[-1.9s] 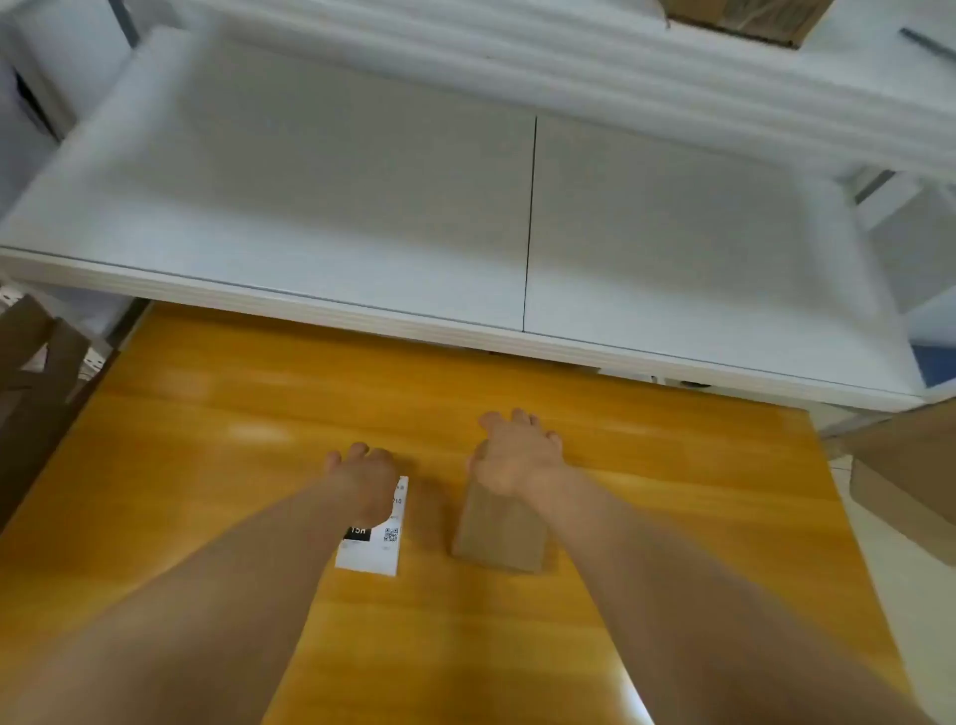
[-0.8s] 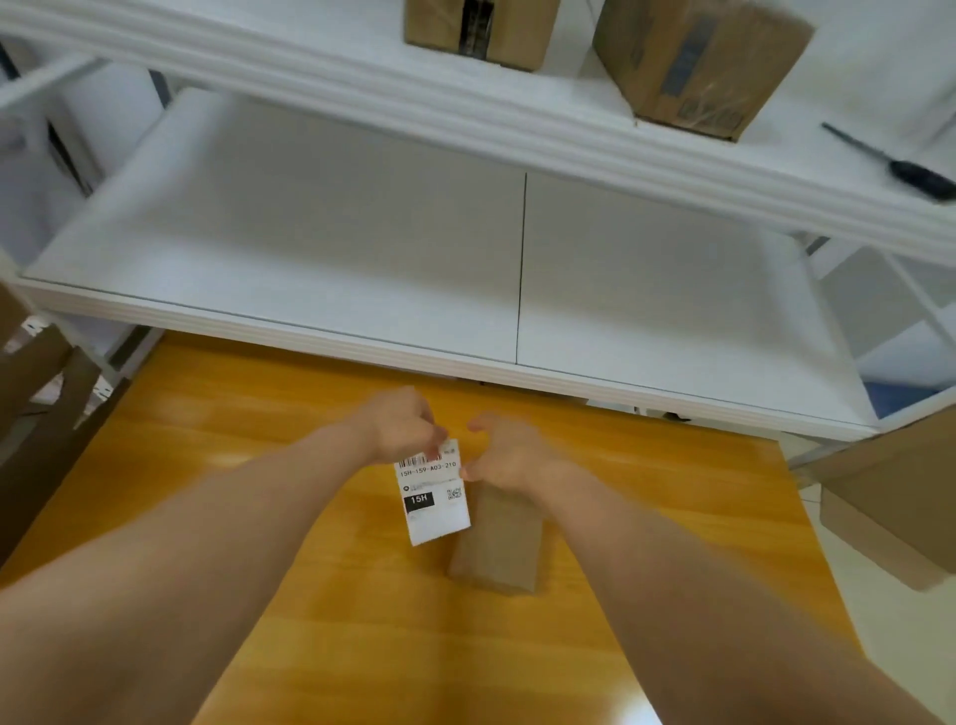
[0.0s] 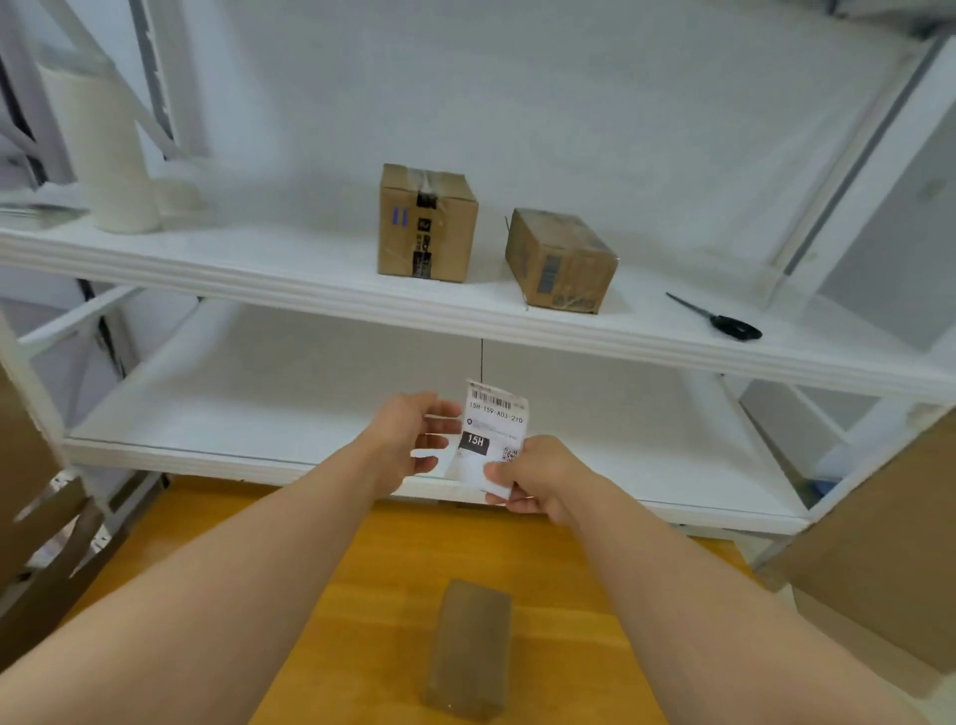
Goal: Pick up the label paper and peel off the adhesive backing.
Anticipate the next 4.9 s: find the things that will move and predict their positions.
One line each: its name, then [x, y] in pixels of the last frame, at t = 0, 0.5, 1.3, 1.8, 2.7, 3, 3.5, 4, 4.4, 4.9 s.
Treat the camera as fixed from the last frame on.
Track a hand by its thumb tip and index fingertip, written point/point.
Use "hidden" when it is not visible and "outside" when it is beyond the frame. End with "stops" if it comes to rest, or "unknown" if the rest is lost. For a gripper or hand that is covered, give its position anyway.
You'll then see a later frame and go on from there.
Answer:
white printed shipping label: [491, 437] [502, 426] [511, 425] [498, 433] [469, 403] [465, 408] [475, 386] [507, 335] [511, 331] [496, 343]
left hand: [437, 402]/[459, 418] [481, 466]/[473, 463] [490, 437]/[484, 434] [473, 421]/[482, 391] [468, 407]/[458, 391] [466, 412]/[455, 393] [469, 386]/[456, 363] [502, 336]/[476, 288] [510, 341]/[472, 275] [490, 345]/[463, 283]
right hand: [487, 475]/[489, 464] [512, 437]/[507, 446] [524, 424]/[546, 417] [508, 421]/[501, 427] [478, 408]/[475, 402] [480, 410]/[472, 405] [486, 388]/[478, 381] [522, 340]/[503, 326] [525, 338]/[506, 320] [506, 356]/[489, 329]

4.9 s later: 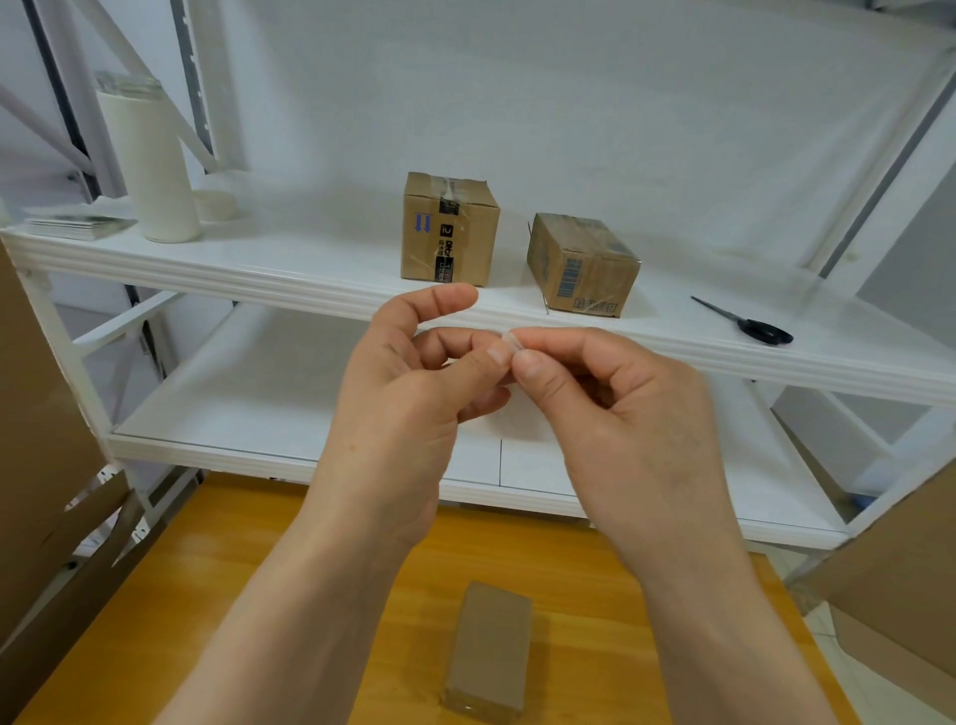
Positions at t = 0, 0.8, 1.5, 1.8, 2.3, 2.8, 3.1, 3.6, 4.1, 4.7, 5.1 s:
white printed shipping label: [511, 342] [515, 331] [521, 333] [540, 340] [541, 316] [541, 329] [542, 332] [528, 338] [519, 347] [515, 383] [493, 444]
glossy label backing sheet: hidden [482, 323] [494, 337] [491, 331] [485, 327] [484, 339] [460, 341] [429, 343] [414, 360] [418, 398] [418, 473]
left hand: [505, 345]/[480, 285] [491, 360]/[502, 344] [508, 347]/[506, 342] [508, 352]/[475, 303] [496, 338]/[458, 296] [507, 346]/[505, 329] [483, 359]/[468, 332] [486, 360]/[419, 358] [426, 360]/[396, 347] [425, 395]/[430, 374] [402, 473]/[403, 451]
right hand: [520, 355]/[504, 328] [550, 320]/[520, 335] [543, 335]/[527, 331] [558, 332]/[543, 332] [534, 350]/[532, 329] [565, 328]/[556, 325] [574, 329]/[565, 320] [562, 330]/[552, 325] [559, 340]/[547, 329] [551, 369]/[541, 356] [518, 427]/[511, 417]

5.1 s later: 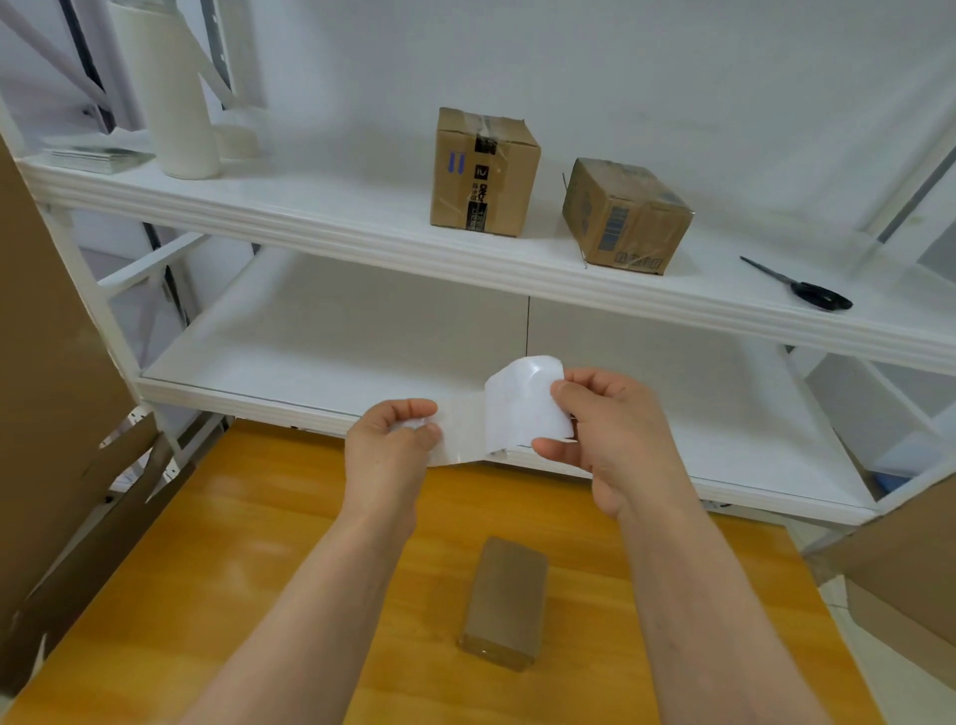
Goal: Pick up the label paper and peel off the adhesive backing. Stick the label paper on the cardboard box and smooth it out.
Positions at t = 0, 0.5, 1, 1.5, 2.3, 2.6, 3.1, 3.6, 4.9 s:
white printed shipping label: [527, 402] [487, 484] [471, 507] [476, 497] [481, 469] [498, 480] [524, 511] [533, 564] [517, 582]
glossy label backing sheet: [451, 428] [410, 508] [374, 558] [385, 579] [396, 578] stops
left hand: [432, 427]/[433, 404] [371, 530]/[390, 502] [363, 538]/[362, 539] [379, 539]/[364, 560] [465, 481]/[476, 462] [470, 505]/[486, 463] [501, 525]/[519, 487] [480, 564]/[500, 557] [490, 589]/[490, 571]
right hand: [556, 385]/[549, 374] [516, 473]/[517, 465] [489, 503]/[492, 490] [494, 497]/[492, 487] [498, 467]/[521, 501] [524, 478]/[517, 486] [540, 507]/[543, 516] [544, 573]/[549, 580] [538, 570]/[535, 589]

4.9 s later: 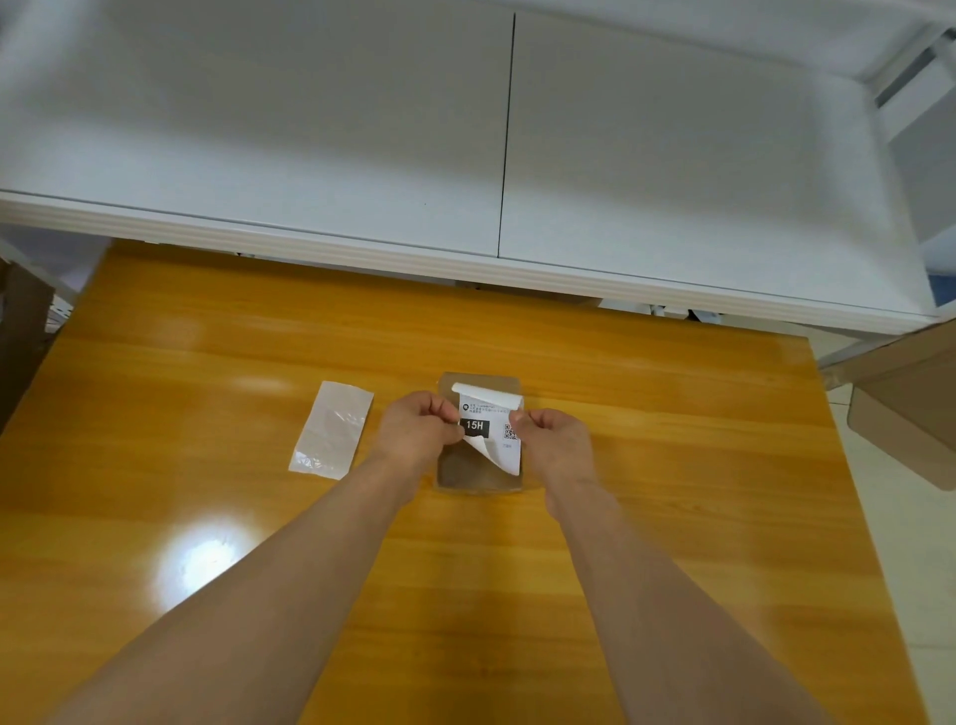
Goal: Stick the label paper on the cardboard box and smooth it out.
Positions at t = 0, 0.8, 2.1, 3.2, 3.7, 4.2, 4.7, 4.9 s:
left hand: [456, 436]/[455, 419] [456, 438]/[460, 416] [449, 437]/[458, 412] [454, 465]/[463, 425] stops
right hand: [516, 411]/[513, 430] [503, 416]/[503, 437] stops

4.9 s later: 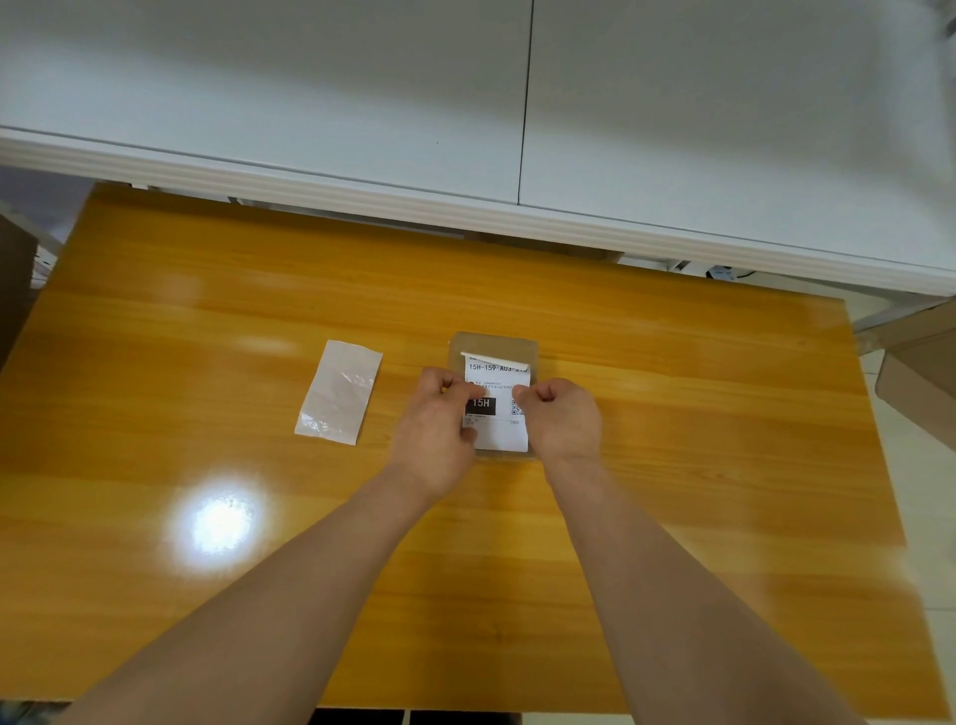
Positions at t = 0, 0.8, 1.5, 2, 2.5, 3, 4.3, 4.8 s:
left hand: [464, 429]/[478, 387] [462, 435]/[502, 383] [461, 403]/[487, 374] [459, 394]/[483, 354] [477, 412]/[482, 358] [494, 392]/[460, 307] [471, 338]/[482, 335] [507, 372]/[484, 340]
right hand: [521, 386]/[523, 400] [513, 391]/[538, 394] [516, 388]/[502, 371] [521, 377]/[524, 335] [507, 395]/[513, 395] [491, 395]/[535, 325] [500, 363]/[515, 345] [499, 357]/[513, 346]

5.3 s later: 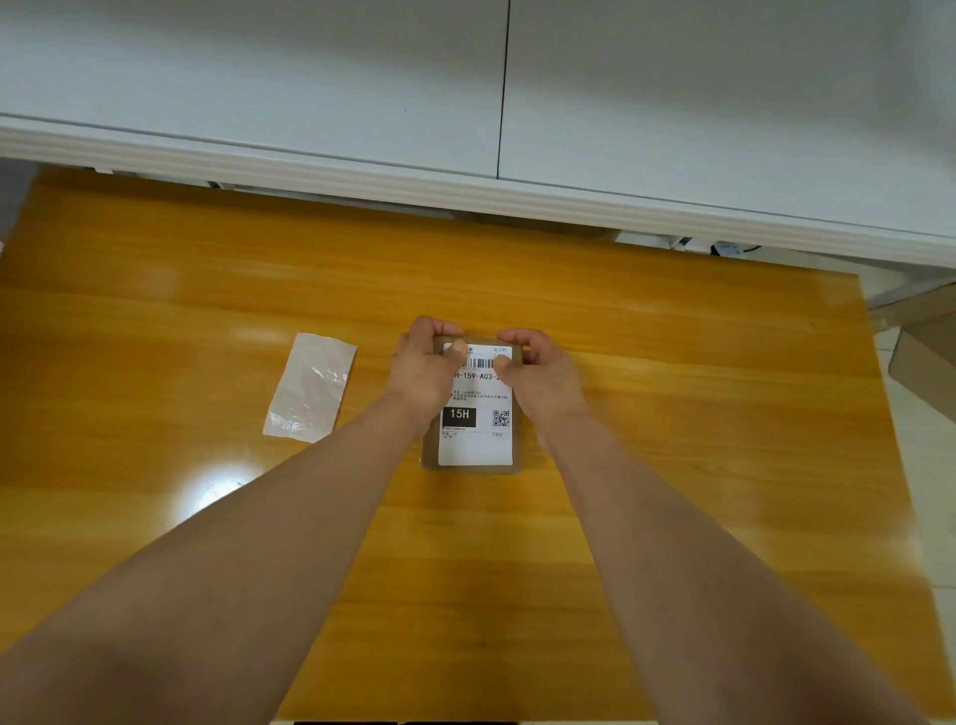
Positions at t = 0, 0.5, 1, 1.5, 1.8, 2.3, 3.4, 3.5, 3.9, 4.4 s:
left hand: [462, 339]/[462, 332] [467, 386]/[462, 335] [455, 364]/[457, 331] [451, 359]/[456, 336] [473, 430]/[461, 343] [480, 367]/[457, 349] [489, 376]/[482, 329] [491, 368]/[483, 330] [479, 342]/[485, 343] [476, 382]/[473, 315]
right hand: [499, 359]/[500, 334] [470, 377]/[496, 340] [482, 364]/[495, 339] [497, 352]/[494, 338] [479, 418]/[495, 346] [481, 355]/[483, 344] [481, 400]/[487, 354] [486, 398]/[491, 355] [490, 392]/[487, 354] [473, 387]/[490, 378]

